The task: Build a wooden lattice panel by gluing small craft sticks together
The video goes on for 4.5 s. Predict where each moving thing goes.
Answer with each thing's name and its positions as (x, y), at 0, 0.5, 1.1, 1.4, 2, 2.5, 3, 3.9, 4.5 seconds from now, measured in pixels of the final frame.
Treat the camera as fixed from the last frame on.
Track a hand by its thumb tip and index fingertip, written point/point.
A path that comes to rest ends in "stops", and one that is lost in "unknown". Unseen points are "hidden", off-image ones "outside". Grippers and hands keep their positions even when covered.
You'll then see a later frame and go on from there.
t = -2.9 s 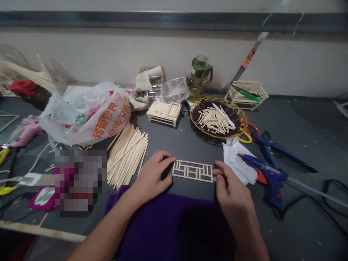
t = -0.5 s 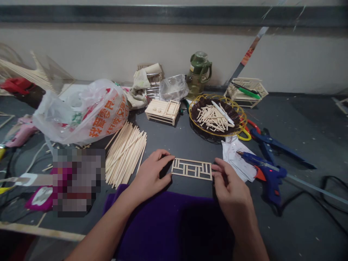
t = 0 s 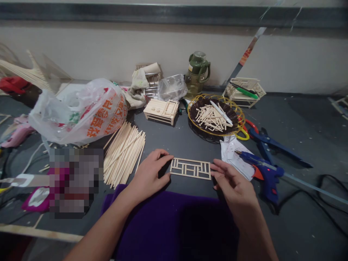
wooden lattice panel: (190, 168) (191, 169) (191, 168) (191, 168) (191, 168) (191, 169) (191, 169) (184, 170) (181, 172)
left hand: (168, 174)/(177, 158) (168, 173)/(177, 158) (168, 173)/(176, 158) (168, 173)/(177, 158) (168, 173)/(176, 158) (168, 173)/(176, 158) (168, 172)/(177, 158) (167, 174)/(175, 162) (165, 176)/(173, 164)
right hand: (215, 171)/(214, 161) (216, 171)/(215, 163) (214, 173)/(212, 163) (214, 173)/(214, 162) (217, 172)/(217, 162) (216, 173)/(215, 163) (219, 174)/(216, 163) (184, 176)/(184, 159) (180, 178)/(180, 163)

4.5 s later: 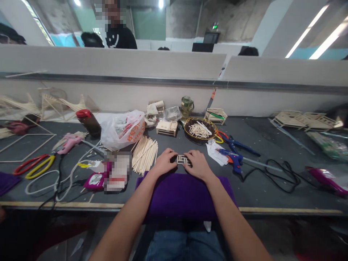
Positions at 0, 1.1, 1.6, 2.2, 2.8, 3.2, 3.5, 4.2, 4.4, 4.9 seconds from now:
right hand: (185, 164)/(184, 156) (183, 155)/(184, 157) (184, 154)/(185, 157) (193, 155)/(192, 157) (195, 155)/(192, 157) (199, 153)/(196, 154) (204, 157)/(201, 158) (204, 157)/(201, 155) (203, 157)/(201, 155) (203, 160)/(201, 160)

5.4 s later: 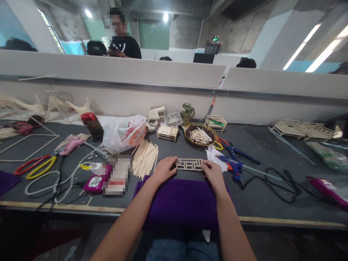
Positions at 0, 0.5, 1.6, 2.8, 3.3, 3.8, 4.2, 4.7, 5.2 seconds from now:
wooden lattice panel: (190, 165) (189, 162) (189, 160) (164, 145) (164, 147) (165, 150) (167, 149) (173, 147) (173, 149)
left hand: (176, 169)/(180, 162) (177, 170)/(180, 163) (178, 170)/(178, 164) (174, 157)/(170, 145) (174, 160)/(170, 147) (175, 161)/(172, 148) (176, 159)/(175, 146) (179, 153)/(178, 142) (178, 153)/(178, 144)
right hand: (201, 164)/(199, 163) (200, 158)/(199, 156) (198, 154)/(198, 152) (178, 158)/(180, 146) (175, 160)/(177, 148) (178, 162)/(176, 147) (181, 159)/(176, 144) (188, 156)/(183, 142) (187, 157)/(183, 143)

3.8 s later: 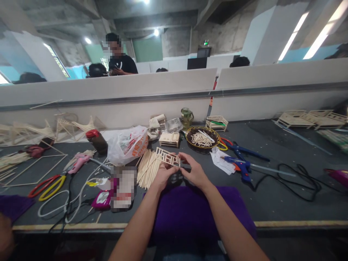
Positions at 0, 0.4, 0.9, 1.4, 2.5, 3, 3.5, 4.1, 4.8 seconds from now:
wooden lattice panel: (168, 157) (170, 157) (176, 154) (176, 156) (178, 154) (178, 154) (180, 154) (184, 153) (184, 152)
left hand: (179, 168)/(175, 155) (180, 166)/(177, 153) (182, 159)/(180, 148) (181, 160)/(180, 150) (175, 157)/(175, 151) (174, 157)/(173, 151) (176, 158)/(173, 150) (182, 160)/(177, 153) (182, 159)/(176, 150)
right hand: (182, 169)/(179, 154) (185, 165)/(178, 151) (192, 162)/(185, 148) (192, 162)/(185, 149) (193, 161)/(188, 148) (191, 161)/(193, 145) (192, 159)/(195, 144) (197, 153)/(199, 142) (197, 153)/(198, 142)

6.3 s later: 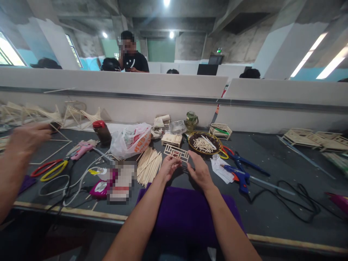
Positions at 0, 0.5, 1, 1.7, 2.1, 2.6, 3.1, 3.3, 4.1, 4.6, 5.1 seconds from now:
wooden lattice panel: (177, 153) (176, 153) (175, 154) (180, 157) (176, 155) (175, 155) (180, 152) (182, 152) (182, 152) (183, 153) (184, 155)
left hand: (181, 160)/(178, 155) (181, 159)/(179, 152) (183, 164)/(181, 150) (187, 166)/(184, 156) (185, 163)/(182, 150) (183, 163)/(179, 148) (179, 157)/(178, 149) (178, 155)/(178, 151) (179, 156)/(178, 152) (177, 154)/(179, 154) (179, 156)/(181, 155)
right hand: (189, 164)/(187, 152) (189, 165)/(188, 151) (188, 165)/(191, 151) (183, 155)/(180, 153) (193, 151)/(191, 151) (185, 163)/(186, 162) (189, 159)/(190, 158) (192, 158)/(192, 156) (196, 156)/(196, 157) (199, 155)/(198, 157) (190, 158)/(190, 159)

